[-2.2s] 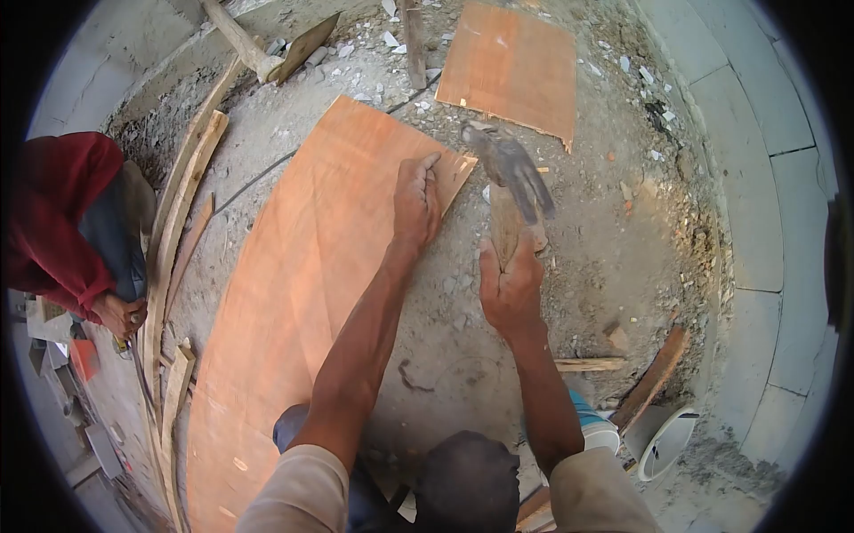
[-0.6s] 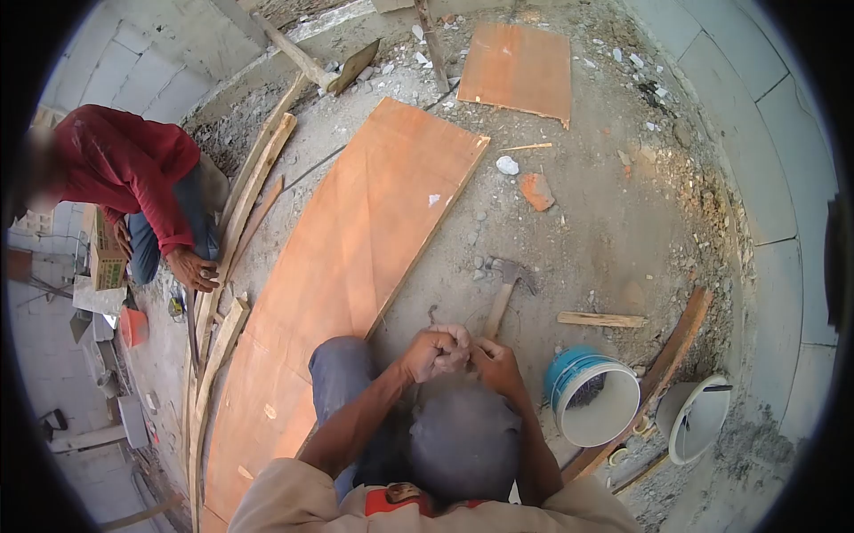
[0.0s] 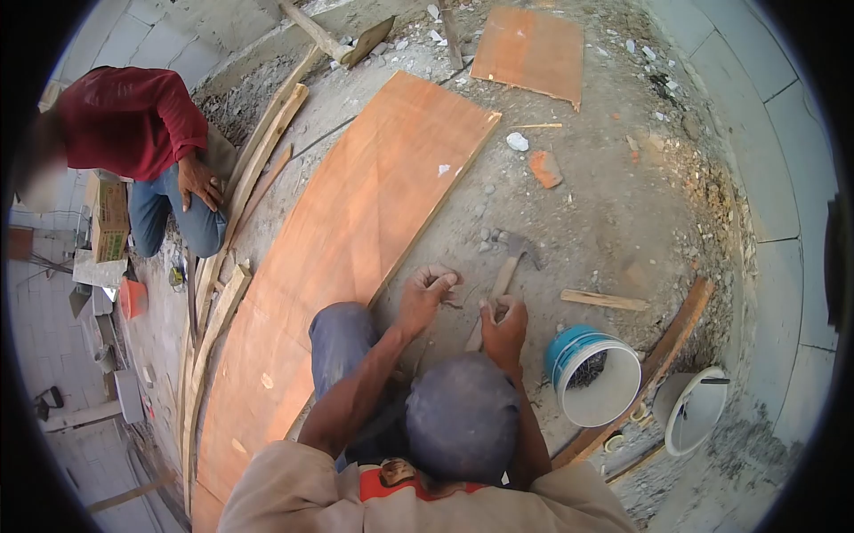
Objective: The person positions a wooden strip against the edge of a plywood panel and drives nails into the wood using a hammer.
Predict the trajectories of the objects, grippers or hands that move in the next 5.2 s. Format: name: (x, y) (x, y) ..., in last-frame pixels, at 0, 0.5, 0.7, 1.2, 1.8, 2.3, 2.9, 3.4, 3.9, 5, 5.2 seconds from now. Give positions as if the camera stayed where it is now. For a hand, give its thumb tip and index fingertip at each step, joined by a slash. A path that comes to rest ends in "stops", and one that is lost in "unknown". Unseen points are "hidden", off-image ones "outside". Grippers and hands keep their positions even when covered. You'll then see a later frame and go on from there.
claw hammer with wooden handle: (503, 280) (512, 274) (505, 254) (458, 208) (465, 191) (461, 200) (465, 218) (521, 321) (517, 314) stops
small metal nail: (451, 304) (426, 184) (427, 186) (432, 188) hidden hidden hidden hidden hidden hidden hidden
left hand: (451, 273)/(453, 274) (428, 180)/(418, 171) (430, 184)/(418, 169) (435, 187)/(422, 169) (411, 192)/(397, 161) (409, 190)/(396, 160) (410, 189)/(394, 159) (413, 219)/(394, 183) (417, 302)/(413, 278) (483, 315)/(516, 321) (455, 317)/(482, 316)
right hand: (486, 304)/(500, 301) (493, 309)/(494, 308) (486, 300)/(493, 296) (459, 248)/(472, 236) (465, 236)/(475, 231) (461, 245)/(473, 238) (463, 251)/(476, 247) (517, 387)/(529, 373) (594, 357)/(595, 359) (500, 361)/(503, 349) (472, 353)/(474, 346)

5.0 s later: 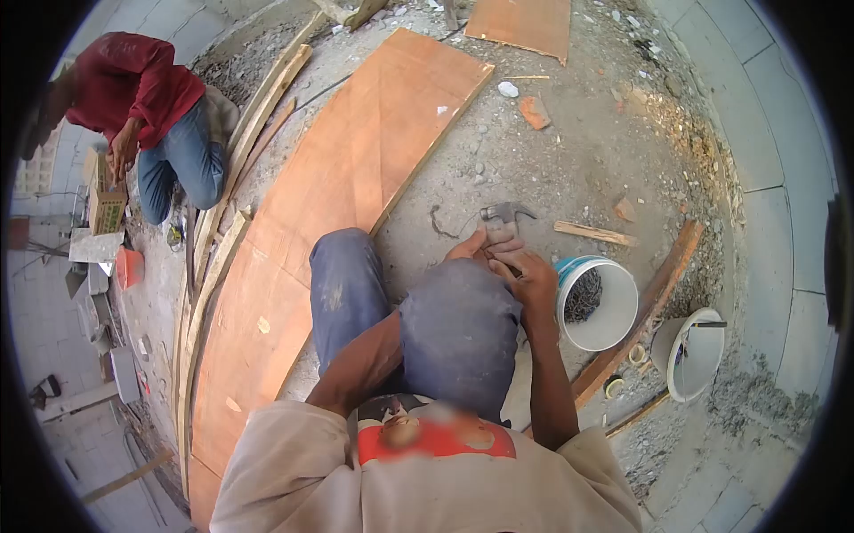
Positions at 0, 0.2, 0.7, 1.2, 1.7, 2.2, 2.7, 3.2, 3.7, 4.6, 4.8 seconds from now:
claw hammer with wooden handle: (506, 227) (506, 227) (506, 227) (505, 241) (487, 246) (422, 194) (400, 184) (434, 178) (477, 243) (492, 254) (491, 254)
long wooden edge strip: (399, 195) (399, 195) (399, 195) hidden hidden hidden hidden hidden (398, 201) (383, 221) (384, 218)
small metal nails: hidden hidden (447, 236) (355, 214) (378, 183) (386, 181) (385, 184) hidden hidden hidden hidden
left hand: (480, 224)/(512, 235) (454, 230)/(480, 232) (443, 240)/(442, 238) (359, 210)/(360, 209) (377, 182)/(377, 182) (386, 181)/(386, 180) (383, 185)/(382, 181) (371, 185)/(365, 178) (368, 204)/(361, 194) (361, 224)/(360, 226) (353, 225)/(356, 223)
right hand: (499, 263)/(502, 251) (472, 254)/(473, 248) (452, 235)/(455, 239) (503, 284)/(517, 258) (480, 273)/(485, 271) (425, 234)/(433, 231) (403, 228)/(413, 221) (415, 223)/(424, 219) (474, 260)/(476, 273) (489, 275)/(489, 287) (487, 275)/(488, 287)

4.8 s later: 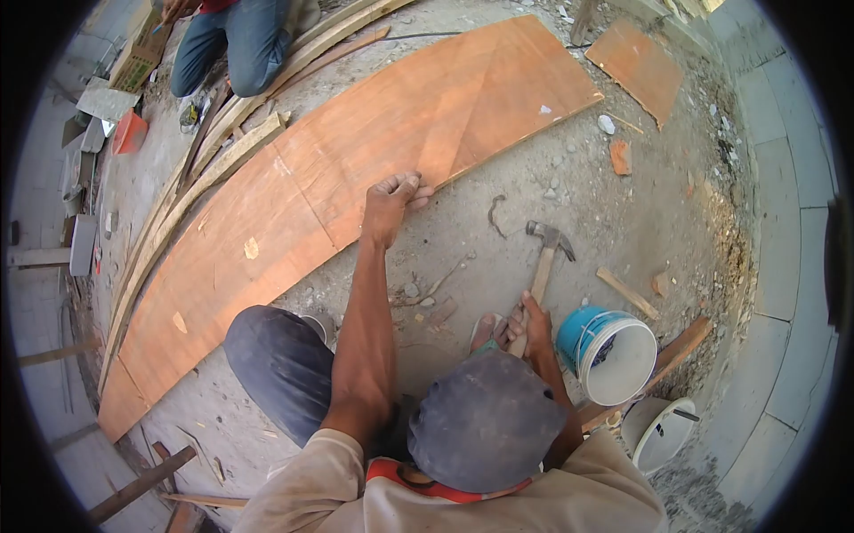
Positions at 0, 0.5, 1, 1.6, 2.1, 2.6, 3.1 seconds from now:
claw hammer with wooden handle: (542, 273) (519, 258) (469, 220) (453, 199) (458, 204) (516, 240) (547, 276)
left hand: (418, 179)/(418, 179) (413, 183)/(411, 172) (409, 183)/(408, 180) (405, 188)/(406, 183) (388, 192)/(385, 177) (387, 179)/(378, 165) (297, 137)/(280, 123)
right hand: (526, 292)/(521, 305) (504, 293)/(506, 302) (470, 268)/(483, 263) (453, 256)/(467, 241) (445, 252)/(459, 245) (504, 277)/(509, 281) (526, 315)/(544, 291)

